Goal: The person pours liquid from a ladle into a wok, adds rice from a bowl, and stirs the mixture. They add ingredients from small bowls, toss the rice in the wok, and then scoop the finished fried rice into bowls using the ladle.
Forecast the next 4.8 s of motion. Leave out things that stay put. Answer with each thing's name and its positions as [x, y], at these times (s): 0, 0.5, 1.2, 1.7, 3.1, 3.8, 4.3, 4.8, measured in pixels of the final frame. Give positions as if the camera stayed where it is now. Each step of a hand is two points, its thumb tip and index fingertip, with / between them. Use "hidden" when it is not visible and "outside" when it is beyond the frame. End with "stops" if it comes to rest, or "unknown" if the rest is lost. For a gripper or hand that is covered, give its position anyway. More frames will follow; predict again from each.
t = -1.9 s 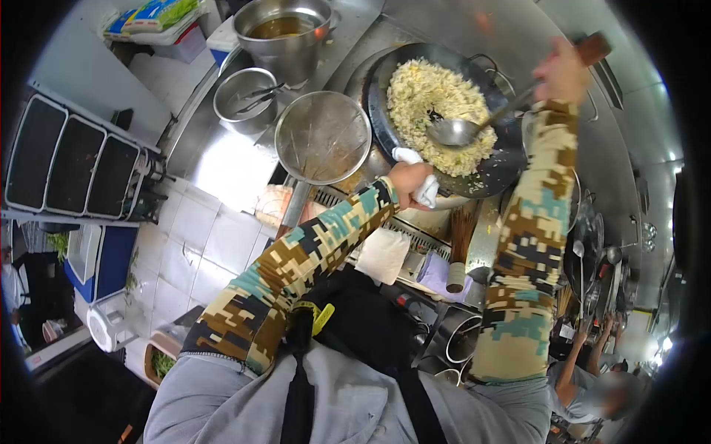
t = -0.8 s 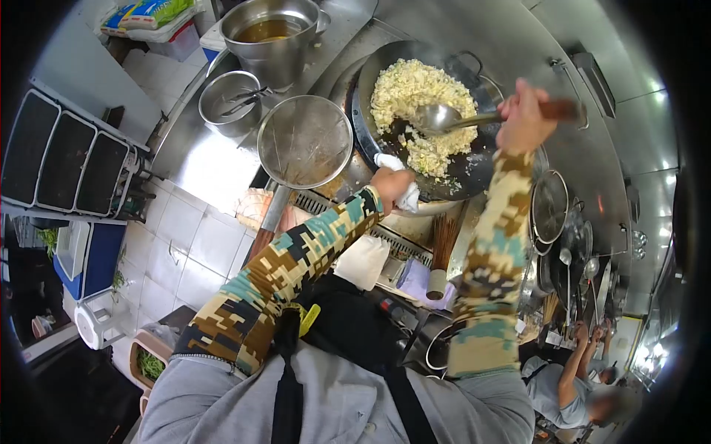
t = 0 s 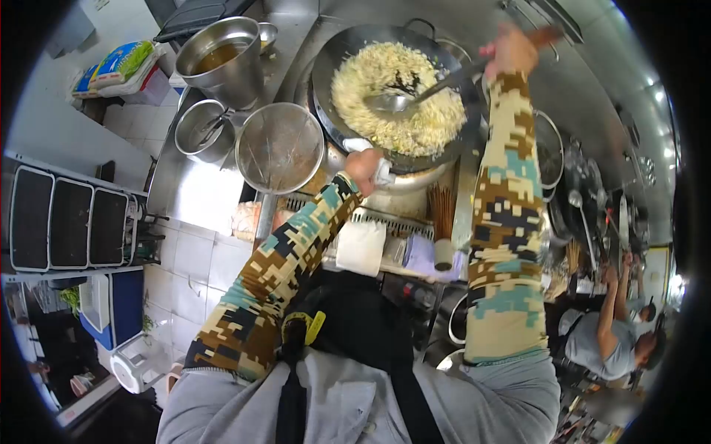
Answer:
black wok: [397, 98] [381, 144] [387, 136] [373, 139] [393, 96] [381, 100] [386, 99] [383, 94]
metal ladle with wooden handle: [447, 81] [481, 69] [472, 66] [500, 101] [450, 165] [466, 194] [457, 160] [407, 127]
white cloth: [373, 162] [358, 258] [347, 223] [364, 232] [373, 167] [361, 186] [358, 178] [372, 160]
fried rice: [399, 99] [390, 108] [397, 93] [385, 97] [382, 99] [388, 105] [386, 87] [384, 94]
left hand: [381, 162]/[383, 163] [374, 230]/[381, 229] [371, 224]/[375, 226] [374, 216]/[377, 220] [385, 164]/[389, 165] [375, 178]/[384, 178] [368, 172]/[371, 177] [376, 152]/[378, 160]
right hand: [504, 27]/[507, 21] outside outside outside [461, 245]/[471, 216] [513, 257]/[511, 225] [474, 269]/[474, 240] [418, 167]/[409, 163]

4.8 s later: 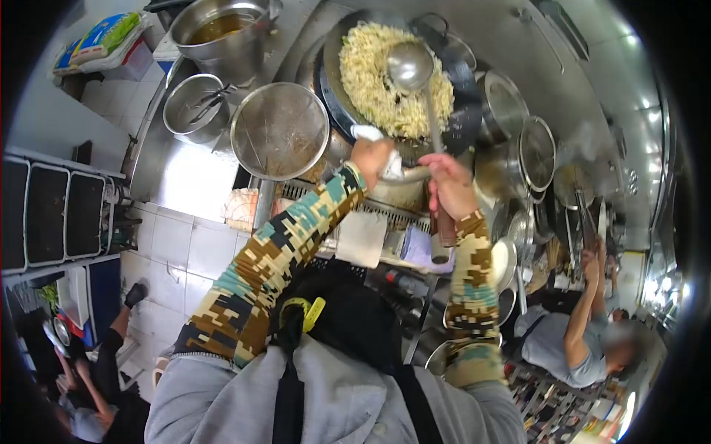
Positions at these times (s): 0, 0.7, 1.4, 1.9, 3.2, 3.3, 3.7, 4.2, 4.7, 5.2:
black wok: [402, 87] [404, 82] [410, 92] [417, 99] [413, 107] [408, 115] [408, 124] [418, 104] [421, 115] [430, 138]
metal ladle with wooden handle: [433, 128] [460, 115] [485, 117] [472, 169] [462, 203] [469, 211] [472, 160] [451, 160] [524, 204] [420, 237]
white cloth: [383, 153] [384, 153] [385, 156] [388, 161] [379, 178] [384, 194] [361, 227] [373, 196] [365, 193] [361, 217]
fried rice: [392, 83] [400, 82] [412, 85] [424, 112] [412, 90] [405, 110] [439, 66] [415, 90] [412, 103] [409, 137]
left hand: [388, 145]/[389, 154] [388, 140]/[392, 145] [394, 147]/[399, 151] [401, 176]/[396, 157] [387, 186]/[396, 187] [393, 177]/[403, 177] [384, 210]/[393, 204] [384, 193]/[392, 193] [381, 198]/[379, 195] [376, 216]/[382, 212]
right hand: [441, 170]/[431, 164] [458, 158]/[446, 152] [475, 156]/[485, 130] [486, 246]/[493, 216] [481, 254]/[489, 228] [492, 268]/[497, 241] [478, 212]/[490, 187] [467, 223]/[474, 191] [510, 221]/[509, 220] [433, 273]/[413, 274]

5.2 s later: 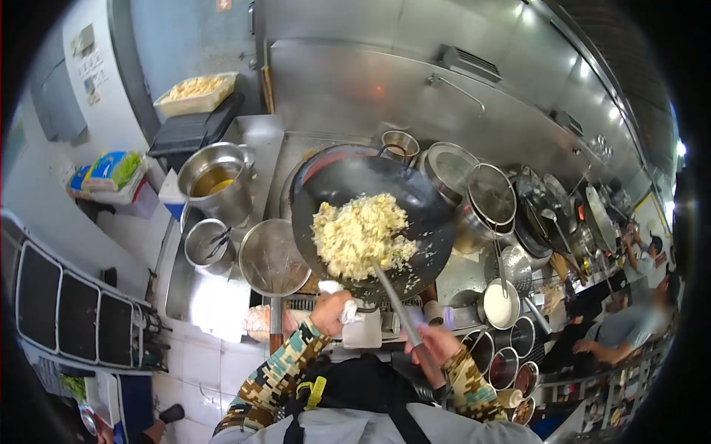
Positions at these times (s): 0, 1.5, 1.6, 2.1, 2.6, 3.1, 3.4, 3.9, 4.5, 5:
black wok: [373, 230] [377, 346] [386, 388] outside outside outside outside outside outside outside
metal ladle with wooden handle: [397, 305] outside outside hidden hidden hidden hidden outside outside outside
white cloth: [342, 302] [267, 361] [270, 388] outside outside outside outside outside [193, 435] [190, 420]
fried rice: [360, 235] [369, 379] [377, 421] outside outside outside outside outside outside outside
left hand: [352, 298]/[358, 295] [283, 361]/[287, 363] [283, 389]/[287, 392] outside outside outside outside outside [196, 443]/outside [196, 427]/[196, 431]
right hand: [417, 329]/[402, 336] [353, 441]/outside outside unknown

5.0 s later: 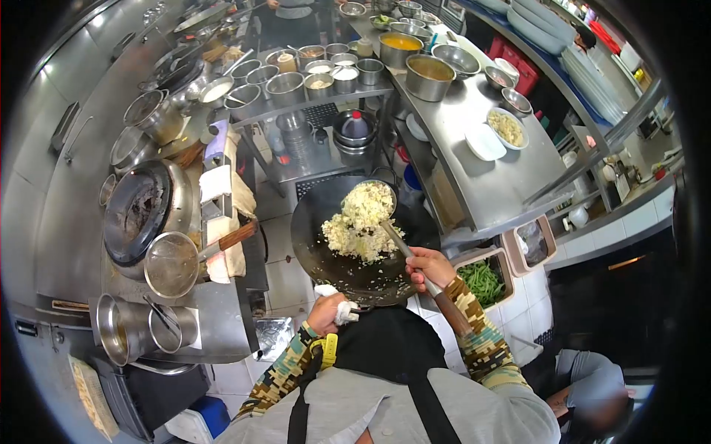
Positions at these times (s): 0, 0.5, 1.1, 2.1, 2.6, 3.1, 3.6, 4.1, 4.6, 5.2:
black wok: [364, 241] [399, 214] [417, 193] [391, 222] [394, 224] [388, 212] [336, 190] [328, 208] [340, 243] [407, 125]
metal ladle with wooden handle: [403, 249] [437, 246] [523, 172] [517, 174] [505, 181] [515, 159] [403, 196] [431, 187] [360, 261] [543, 147]
white cloth: [340, 306] [360, 295] [383, 278] [372, 306] [373, 305] [363, 291] [345, 233] [323, 295] [318, 306] [360, 202]
fried rice: [361, 225] [392, 201] [405, 187] [381, 222] [384, 224] [376, 209] [344, 193] [321, 175] [320, 225] [524, 108]
left hand: [347, 297]/[354, 297] [367, 285]/[376, 286] [390, 270]/[396, 269] [374, 293]/[377, 295] [374, 295]/[379, 293] [372, 287]/[379, 281] [343, 238]/[349, 238] [326, 284]/[330, 281] [321, 294]/[330, 298] [364, 192]/[372, 195]
right hand: [409, 260]/[404, 254] [449, 255]/[437, 246] [526, 187]/[520, 181] [518, 193]/[522, 177] [505, 211]/[511, 191] [512, 205]/[520, 183] [427, 238]/[425, 210] [436, 236]/[442, 205] [370, 261]/[367, 262] [546, 161]/[544, 156]

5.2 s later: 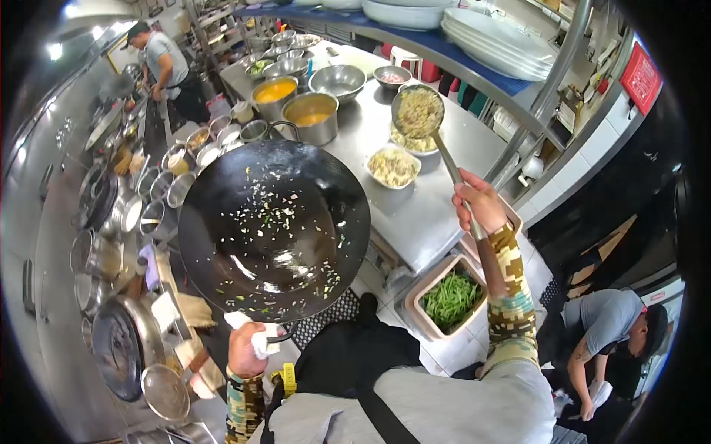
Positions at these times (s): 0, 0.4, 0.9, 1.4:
black wok: [274, 230] [299, 145] [326, 100] [323, 71]
metal ladle with wooden handle: [450, 166] [449, 145] [440, 136] [426, 128]
white cloth: [258, 336] [265, 250] [281, 164] [286, 119]
left hand: [258, 324]/[267, 324] [265, 236]/[272, 238] [282, 153]/[287, 156] [289, 117]/[291, 120]
right hand: [457, 186]/[456, 173] [449, 156]/[450, 149] [440, 154]/[447, 140] [422, 165]/[430, 146]

